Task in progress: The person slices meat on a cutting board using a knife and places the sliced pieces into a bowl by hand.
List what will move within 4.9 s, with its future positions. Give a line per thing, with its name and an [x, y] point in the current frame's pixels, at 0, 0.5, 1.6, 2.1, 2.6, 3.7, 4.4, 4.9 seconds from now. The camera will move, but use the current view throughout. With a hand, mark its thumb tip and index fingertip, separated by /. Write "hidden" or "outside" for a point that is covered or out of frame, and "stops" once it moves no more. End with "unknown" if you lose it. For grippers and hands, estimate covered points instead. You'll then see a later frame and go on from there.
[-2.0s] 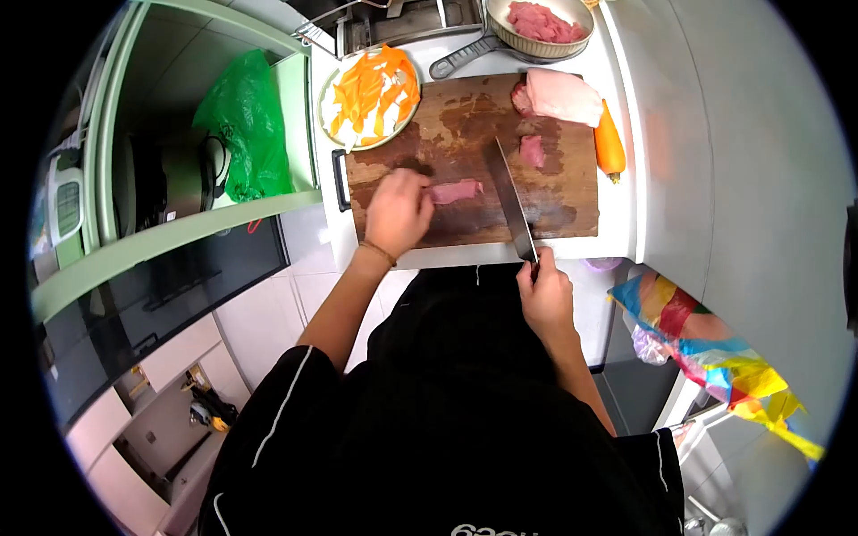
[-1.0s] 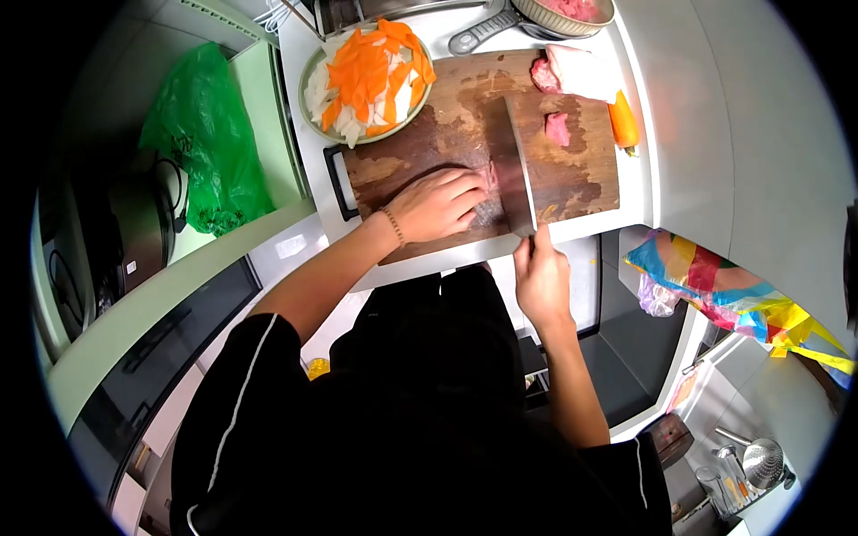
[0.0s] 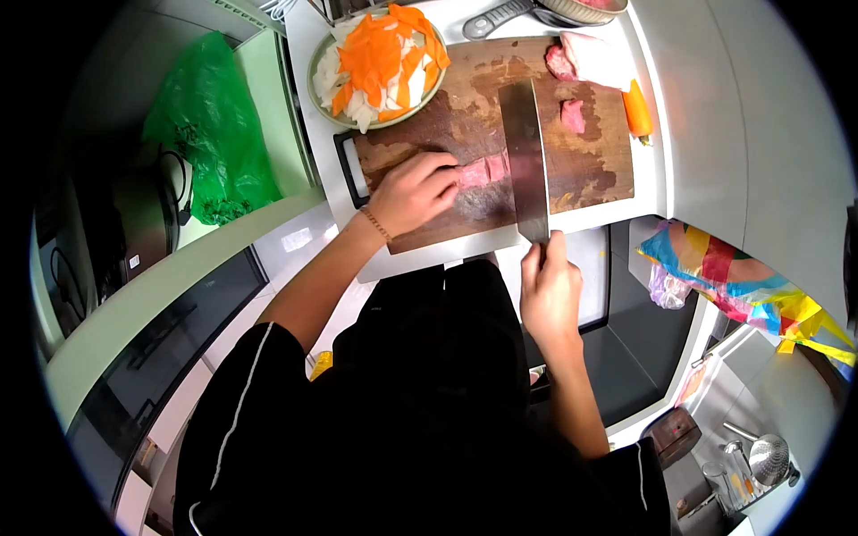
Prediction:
steel cleaver: [526, 163] [483, 189] [633, 46] [728, 46] [675, 145] [602, 162] [583, 167] [582, 166]
long strip of raw meat: [476, 172] [502, 161] outside outside hidden hidden hidden hidden
small piece of raw meat: [572, 117] [572, 117] [572, 117] [572, 117] [572, 117] [515, 152] [527, 139] [520, 150]
left hand: [454, 186]/[456, 175] [462, 194]/[467, 186] [618, 22]/outside outside [616, 90]/[606, 76] [518, 155]/[499, 159] [547, 146]/[536, 144] [528, 154]/[521, 150]
right hand: [531, 247]/[539, 251] [493, 263]/[503, 264] [646, 118]/[631, 120] [739, 107]/[733, 118] [680, 213]/[683, 226] [624, 223]/[628, 233] [606, 225]/[611, 234] [605, 220]/[611, 229]

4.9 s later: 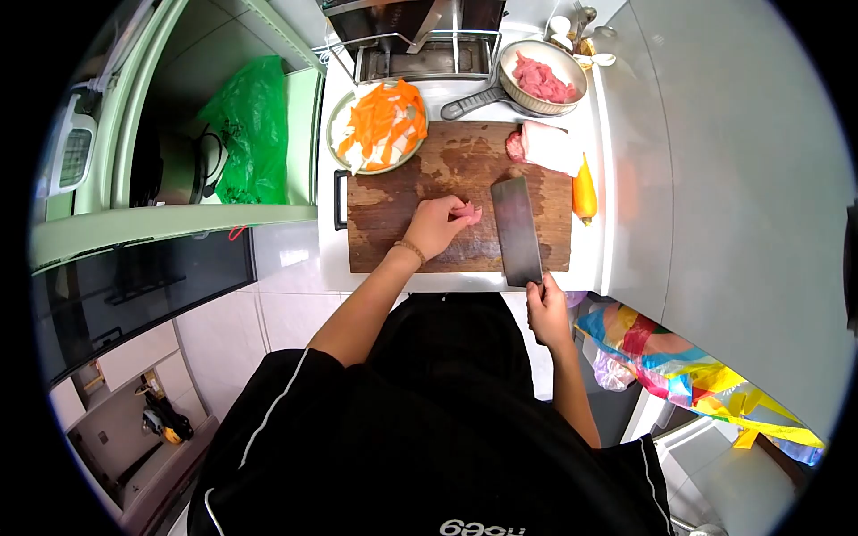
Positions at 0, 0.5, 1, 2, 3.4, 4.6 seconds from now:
steel cleaver: [516, 234] [519, 234] [518, 233] [519, 234] [518, 234] [443, 226]
small piece of raw meat: [466, 213] [480, 209] [457, 220] [471, 209] [448, 220] [448, 224]
left hand: [468, 216]/[464, 213] [478, 208]/[480, 208] [454, 229]/[453, 226] [460, 204]/[459, 206] [441, 226]/[444, 235] [429, 236]/[435, 230]
right hand: [528, 282]/[533, 291] [530, 284]/[533, 291] [530, 282]/[532, 289] [531, 282]/[531, 288] [528, 283]/[530, 289] [415, 275]/[423, 278]

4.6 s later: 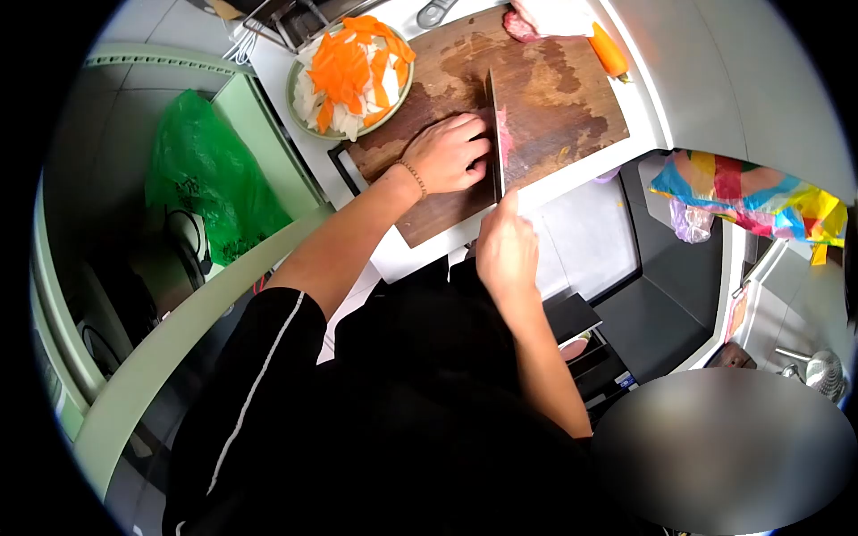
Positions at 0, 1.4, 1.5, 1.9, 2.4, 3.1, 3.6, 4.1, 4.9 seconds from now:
steel cleaver: [495, 141] [630, 112] [631, 113] [619, 110] [611, 110] [582, 134] [573, 138] [535, 127] [512, 128]
small piece of raw meat: [496, 137] [507, 136] [507, 136] [511, 129] [525, 107] [515, 111] [507, 105] [512, 98] [516, 96]
thin cut strip of raw meat: hidden [536, 77] [501, 97] [500, 96] [500, 96] [500, 96] [500, 96] hidden hidden
left hand: [479, 162]/[483, 151] [533, 80]/[513, 76] [501, 97]/[476, 91] [515, 142]/[504, 145] [530, 114]/[515, 113] [510, 121]/[495, 129] [484, 112]/[477, 106] [516, 113]/[517, 110] [491, 114]/[492, 110]
right hand: [493, 213]/[503, 211] [654, 167]/[651, 171] [658, 168]/[655, 172] [647, 163]/[646, 168] [640, 162]/[642, 168] [609, 191]/[610, 192] [593, 203]/[599, 201] [551, 201]/[560, 199] [528, 203]/[540, 198]

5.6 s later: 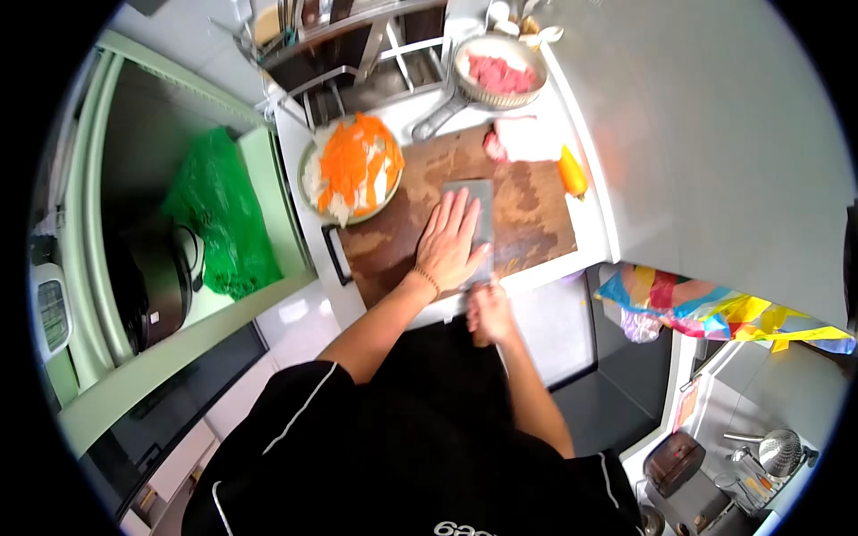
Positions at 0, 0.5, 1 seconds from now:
steel cleaver: [475, 236] [608, 110] [586, 88]
small piece of raw meat: [527, 147] [580, 75] hidden
left hand: [483, 246]/[471, 199] [511, 30]/[504, 31] [533, 67]/[533, 44]
right hand: [476, 285]/[471, 282] [614, 166]/[601, 164] [608, 131]/[596, 130]

